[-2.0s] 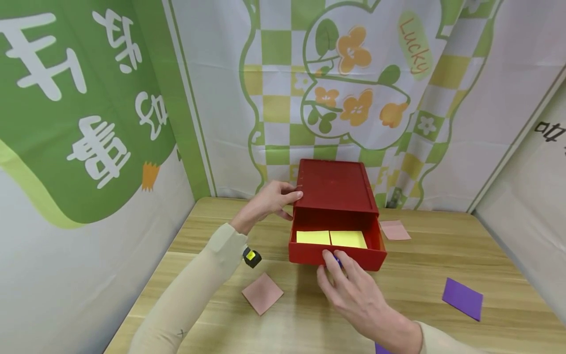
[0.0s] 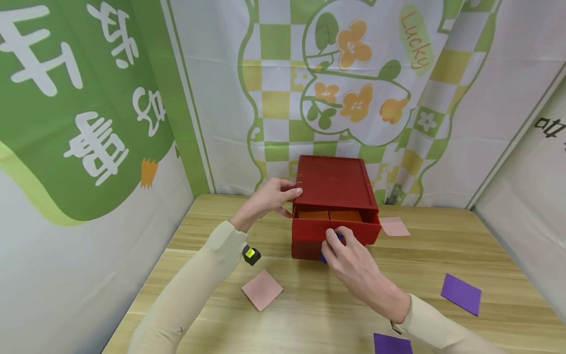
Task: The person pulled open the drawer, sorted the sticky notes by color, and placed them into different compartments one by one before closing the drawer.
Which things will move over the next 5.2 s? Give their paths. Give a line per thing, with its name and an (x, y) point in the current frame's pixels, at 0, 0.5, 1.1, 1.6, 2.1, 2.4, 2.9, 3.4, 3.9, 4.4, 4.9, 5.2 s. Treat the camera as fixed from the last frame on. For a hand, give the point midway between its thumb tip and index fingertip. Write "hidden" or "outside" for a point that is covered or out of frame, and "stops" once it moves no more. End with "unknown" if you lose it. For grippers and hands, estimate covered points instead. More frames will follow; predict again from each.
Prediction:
red drawer with blue knob: (336, 230) (336, 222) (335, 217) stops
right hand: (321, 243) (320, 236) (320, 230) (320, 228) (319, 232) (316, 241) (316, 243) (314, 243) (315, 244) (315, 244) (318, 250) (318, 256)

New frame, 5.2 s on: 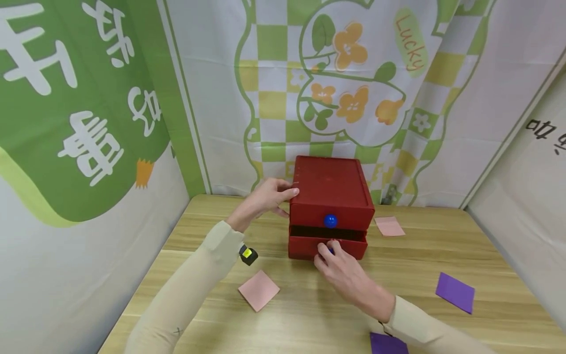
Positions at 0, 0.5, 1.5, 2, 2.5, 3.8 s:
red drawer with blue knob: (328, 247) (328, 255) (329, 275) (330, 281) stops
right hand: (315, 256) (316, 266) (319, 300) (316, 303) (315, 306) (397, 248)

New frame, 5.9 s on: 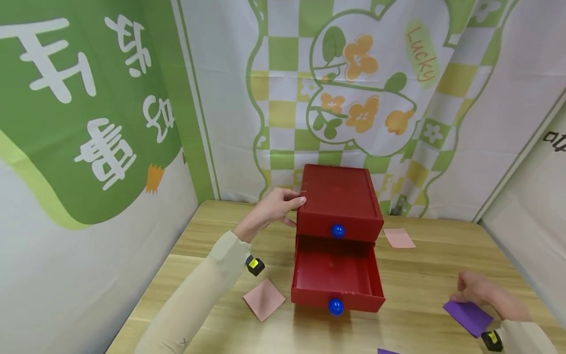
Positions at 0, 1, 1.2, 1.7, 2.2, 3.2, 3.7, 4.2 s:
purple sticky note: (468, 317) (458, 299) (456, 295) (434, 264) (417, 239) (394, 216) (364, 236) (339, 261)

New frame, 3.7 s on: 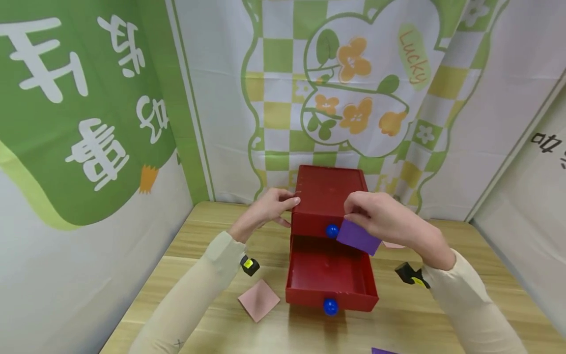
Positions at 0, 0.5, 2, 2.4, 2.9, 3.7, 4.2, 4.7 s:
purple sticky note: (358, 236) (333, 261) (319, 280) stops
right hand: (339, 219) (309, 248) (299, 268) (311, 265) (338, 260) (371, 274) (369, 309) (370, 345)

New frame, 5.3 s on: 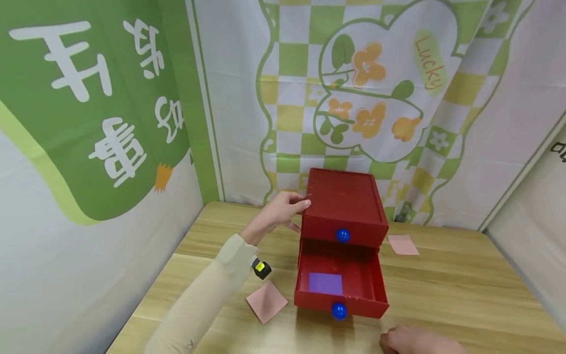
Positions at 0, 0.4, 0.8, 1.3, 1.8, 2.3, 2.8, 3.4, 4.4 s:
purple sticky note: hidden hidden hidden (403, 350) (412, 332) (423, 290) (402, 266) (374, 263) (355, 273)
right hand: outside outside outside (387, 343) (404, 313) (418, 279) (400, 260) (371, 257) (352, 276)

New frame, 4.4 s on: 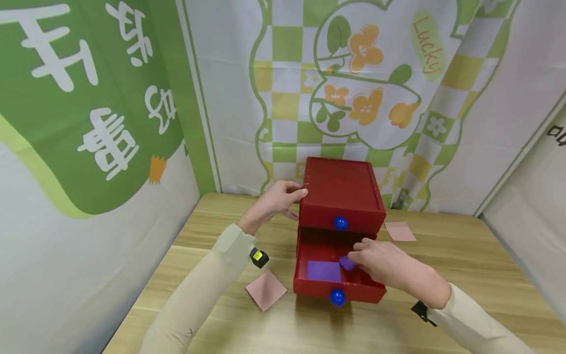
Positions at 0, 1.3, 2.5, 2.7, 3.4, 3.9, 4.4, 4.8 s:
red drawer with blue knob: (339, 283) (339, 283) (340, 286) (340, 286) (341, 282) (337, 272) (338, 261) (337, 253)
right hand: (349, 264) (335, 272) (323, 305) (320, 311) (325, 300) (322, 287) (324, 275) (323, 264)

